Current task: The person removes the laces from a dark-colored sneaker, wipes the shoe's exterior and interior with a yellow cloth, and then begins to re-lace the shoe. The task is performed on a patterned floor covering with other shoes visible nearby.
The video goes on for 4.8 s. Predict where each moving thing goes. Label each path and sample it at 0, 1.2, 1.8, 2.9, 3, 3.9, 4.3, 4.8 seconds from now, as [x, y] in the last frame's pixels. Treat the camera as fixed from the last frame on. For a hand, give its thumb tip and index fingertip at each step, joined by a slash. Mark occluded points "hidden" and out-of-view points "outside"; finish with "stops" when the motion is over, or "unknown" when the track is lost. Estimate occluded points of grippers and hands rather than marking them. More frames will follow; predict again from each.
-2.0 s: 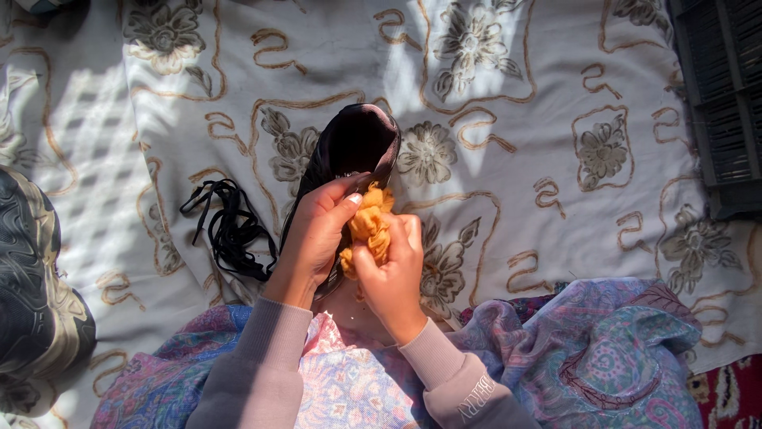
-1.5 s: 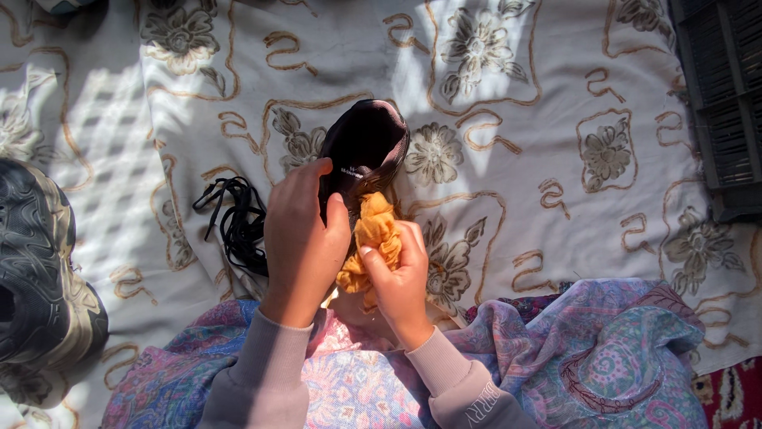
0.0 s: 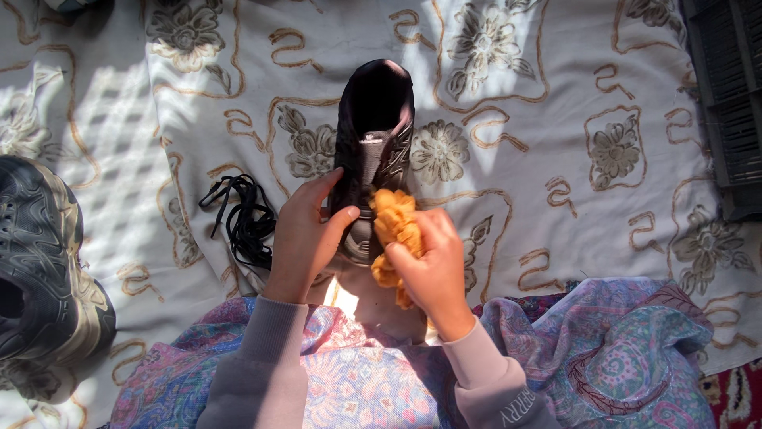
black unlaced sneaker: [374, 161] [384, 157] [390, 157] [395, 169] [395, 170] [401, 163] [445, 189] [422, 172]
yellow cloth: [395, 232] [407, 218] [385, 276] [374, 296] [389, 295] [423, 282] stops
left hand: [351, 211]/[337, 169] [365, 203]/[340, 181] [363, 199]/[343, 185] [359, 195]/[348, 178] [360, 195]/[349, 177] [392, 219]/[363, 157] [413, 234]/[412, 163] [373, 177]/[319, 137]
right hand: [396, 245]/[405, 217] [402, 247]/[405, 211] [388, 283]/[384, 251] [379, 315]/[369, 281] [395, 307]/[383, 271] [423, 211]/[436, 172] [511, 166]/[528, 136] [492, 182]/[512, 184]

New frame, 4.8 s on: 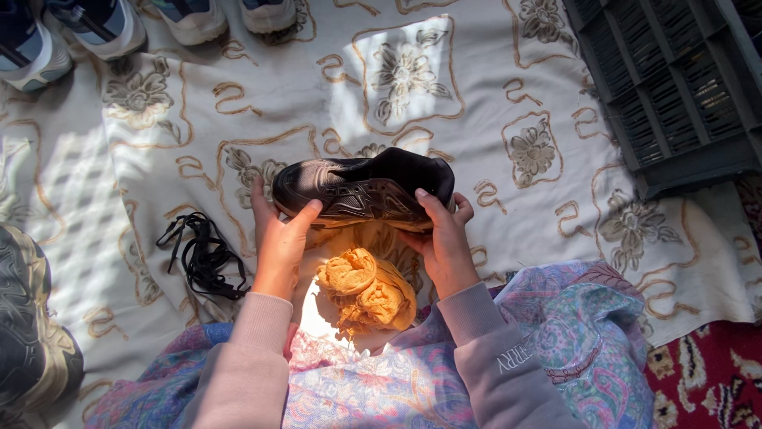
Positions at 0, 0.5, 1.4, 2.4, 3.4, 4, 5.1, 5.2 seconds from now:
black unlaced sneaker: [363, 194] [369, 208] [352, 211] [312, 216] stops
yellow cloth: [367, 292] [367, 292] [340, 281] [323, 284] stops
black shoelace: [205, 254] [205, 254] [205, 254] [216, 254] [267, 235] [318, 237] [328, 227] [335, 223]
left hand: [316, 204]/[265, 176] [341, 230]/[302, 206] [309, 267]/[315, 240] [202, 208]/[206, 201] [278, 212]/[288, 211] [287, 208]/[300, 217] [313, 221]/[317, 230] [310, 221]/[316, 229]
right hand: [423, 194]/[449, 194] [411, 225]/[456, 217] [377, 244]/[402, 204] [235, 231]/[227, 179] [306, 254]/[304, 251] [390, 196]/[382, 210] [360, 215]/[362, 208] [380, 197]/[384, 192]

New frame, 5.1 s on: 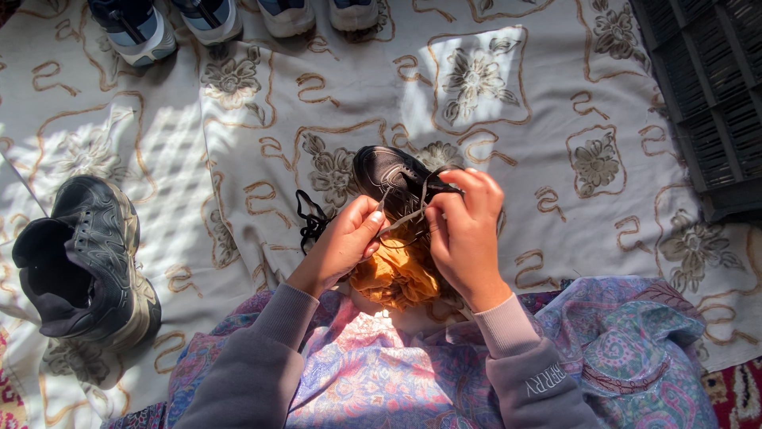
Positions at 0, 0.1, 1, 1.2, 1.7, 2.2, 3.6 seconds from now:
right hand: [432, 211]/[436, 204] [455, 194]/[460, 190] [446, 202]/[452, 198] [481, 187]/[497, 179] [447, 204]/[449, 198] [393, 238]/[396, 217] [411, 229]/[405, 216]

